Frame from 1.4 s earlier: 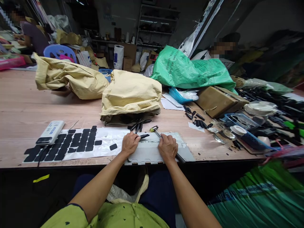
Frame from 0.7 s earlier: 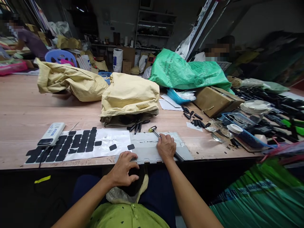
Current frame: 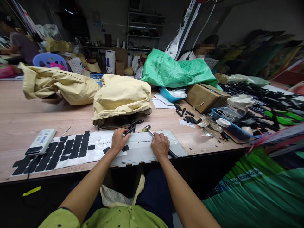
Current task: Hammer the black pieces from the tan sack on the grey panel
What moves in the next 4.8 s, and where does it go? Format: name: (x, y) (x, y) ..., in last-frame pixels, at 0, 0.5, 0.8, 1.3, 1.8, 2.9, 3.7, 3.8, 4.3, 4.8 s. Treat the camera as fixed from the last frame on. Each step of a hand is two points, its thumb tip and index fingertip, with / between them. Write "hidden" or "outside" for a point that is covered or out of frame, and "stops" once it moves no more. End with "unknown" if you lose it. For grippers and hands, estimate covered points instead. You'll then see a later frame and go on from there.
small yellow-faced hammer: (153, 136) (152, 137) (146, 140) (143, 143) (152, 137) (151, 137) (151, 136) (151, 136) (149, 139) (144, 141)
black oblong piece: (129, 131) (134, 137) (134, 137) (133, 139) (135, 137) hidden hidden hidden hidden hidden
black oblong piece: (130, 130) (130, 130) (130, 130) (130, 130) (130, 130) (131, 130) (133, 138) stops
left hand: (129, 134)/(128, 132) (133, 140)/(133, 138) (134, 140)/(134, 137) (133, 140)/(134, 138) (133, 140)/(133, 137) (132, 134)/(131, 132) (133, 140)/(133, 138) stops
right hand: (154, 138)/(154, 134) (154, 138)/(152, 134) (149, 143)/(146, 138) (145, 145)/(142, 141) (153, 138)/(152, 136) (152, 139)/(152, 135) (153, 139)/(152, 135) (153, 139)/(151, 134) (151, 141)/(148, 136) (146, 143)/(143, 138)

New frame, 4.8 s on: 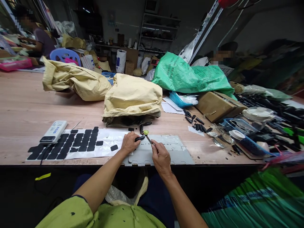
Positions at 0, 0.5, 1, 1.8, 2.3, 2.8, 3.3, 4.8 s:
small yellow-faced hammer: (152, 142) (162, 139) (161, 139) (161, 138) (161, 139) (154, 142) (149, 145) (160, 138)
black oblong piece: (140, 138) (140, 139) (140, 182) hidden hidden hidden hidden hidden
black oblong piece: (142, 129) (142, 129) (142, 129) (141, 127) (141, 137) (141, 138) (140, 138) hidden
left hand: (140, 140)/(141, 138) (140, 140)/(140, 138) (139, 184)/(141, 181) (142, 129)/(140, 129) (140, 140)/(140, 138) (140, 140)/(140, 138) (140, 140)/(140, 137) (139, 186)/(138, 187)
right hand: (154, 145)/(151, 140) (163, 141)/(162, 138) (162, 141)/(162, 137) (162, 141)/(162, 137) (162, 141)/(161, 137) (156, 144)/(153, 139) (152, 146)/(149, 142) (161, 139)/(161, 137)

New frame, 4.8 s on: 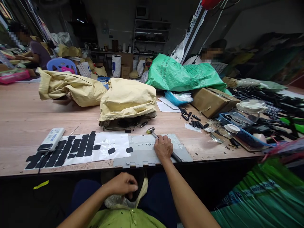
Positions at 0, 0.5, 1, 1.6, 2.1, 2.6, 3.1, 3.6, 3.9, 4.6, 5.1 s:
small yellow-faced hammer: (157, 138) (157, 137) (157, 138) (152, 140) (148, 143) (156, 139) stops
black oblong piece: (144, 124) (145, 123) (137, 140) (137, 140) (137, 139) (138, 140) (139, 140) hidden hidden hidden hidden
black oblong piece: hidden hidden hidden hidden hidden hidden hidden hidden hidden (130, 131) (139, 140)
left hand: (138, 188)/(137, 188) (146, 125)/(145, 125) (137, 141)/(136, 139) (137, 141)/(137, 140) (137, 141)/(137, 140) (137, 142)/(137, 140) (138, 141)/(138, 142) (129, 187)/(128, 184) (132, 147)/(134, 147) (131, 133)/(130, 131) (138, 142)/(138, 140)
right hand: (157, 139)/(158, 136) (157, 139)/(158, 137) (157, 139)/(158, 137) (154, 142)/(151, 139) (150, 146)/(147, 142) (156, 140)/(156, 137) stops

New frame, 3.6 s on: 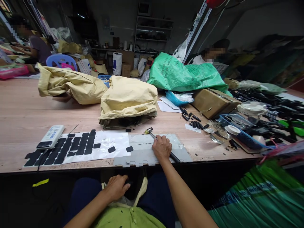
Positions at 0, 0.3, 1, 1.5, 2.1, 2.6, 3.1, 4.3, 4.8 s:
small yellow-faced hammer: (155, 138) (156, 138) (155, 138) (155, 138) (151, 145) (149, 145) (158, 138) stops
black oblong piece: hidden hidden (131, 130) (139, 140) (140, 139) (138, 139) (140, 137) hidden hidden
left hand: (128, 186)/(128, 183) (133, 146)/(134, 146) (131, 132)/(131, 130) (138, 141)/(138, 139) (139, 141)/(140, 139) (139, 141)/(140, 139) (138, 138)/(139, 140) (136, 136)/(135, 133) (129, 126)/(127, 126)
right hand: (156, 140)/(156, 137) (156, 140)/(156, 137) (156, 139)/(156, 137) (156, 139)/(156, 137) (154, 146)/(151, 143) (150, 146)/(148, 143) (159, 140)/(159, 137) stops

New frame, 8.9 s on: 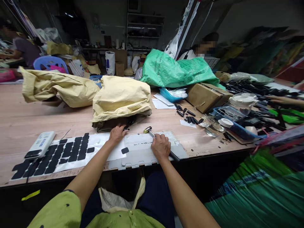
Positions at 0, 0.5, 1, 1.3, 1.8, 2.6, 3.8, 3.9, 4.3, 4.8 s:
small yellow-faced hammer: (154, 137) (154, 137) (155, 136) (153, 139) (148, 145) (157, 136) (156, 136) (156, 136) (156, 136) (153, 140)
black oblong piece: (126, 128) (127, 134) (135, 140) (136, 139) (136, 140) (136, 140) hidden hidden hidden hidden
black oblong piece: hidden hidden (126, 130) (126, 130) (126, 130) (126, 130) (126, 130) (126, 129) (135, 140) (135, 139)
left hand: (128, 131)/(127, 126) (129, 136)/(130, 131) (134, 142)/(134, 139) (135, 142)/(136, 140) (135, 142)/(136, 140) (135, 142)/(136, 140) (131, 137)/(130, 135) (128, 133)/(126, 129) (134, 141)/(134, 139) (134, 141)/(134, 140)
right hand: (155, 138)/(155, 136) (155, 138)/(155, 135) (155, 138)/(155, 135) (154, 141)/(151, 139) (149, 147)/(147, 144) (157, 138)/(157, 135) (157, 138)/(157, 135) (157, 138)/(157, 135) (157, 138)/(157, 136) (155, 142)/(152, 139)

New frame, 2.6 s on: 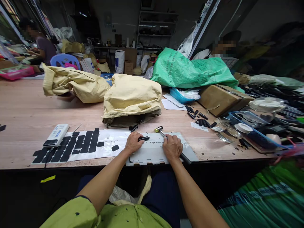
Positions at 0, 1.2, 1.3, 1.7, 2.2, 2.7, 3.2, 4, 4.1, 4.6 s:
small yellow-faced hammer: (165, 136) (165, 136) (164, 136) (165, 136) (162, 139) (155, 144) (153, 143) (162, 136) stops
black oblong piece: (134, 128) (134, 128) (135, 127) (143, 138) (143, 138) (143, 137) (142, 138) (146, 141) (151, 166) hidden
left hand: (142, 140)/(144, 138) (140, 135)/(138, 132) (136, 130)/(135, 127) (142, 139)/(142, 137) (142, 140)/(142, 138) (142, 139)/(143, 138) (142, 140)/(143, 138) (143, 142)/(145, 146) (147, 165)/(149, 167) (135, 148)/(136, 148)
right hand: (166, 138)/(166, 136) (165, 138)/(166, 136) (165, 138)/(166, 136) (165, 138)/(165, 136) (163, 141)/(160, 139) (158, 144)/(155, 142) (155, 143)/(153, 141) (163, 137)/(164, 135) stops

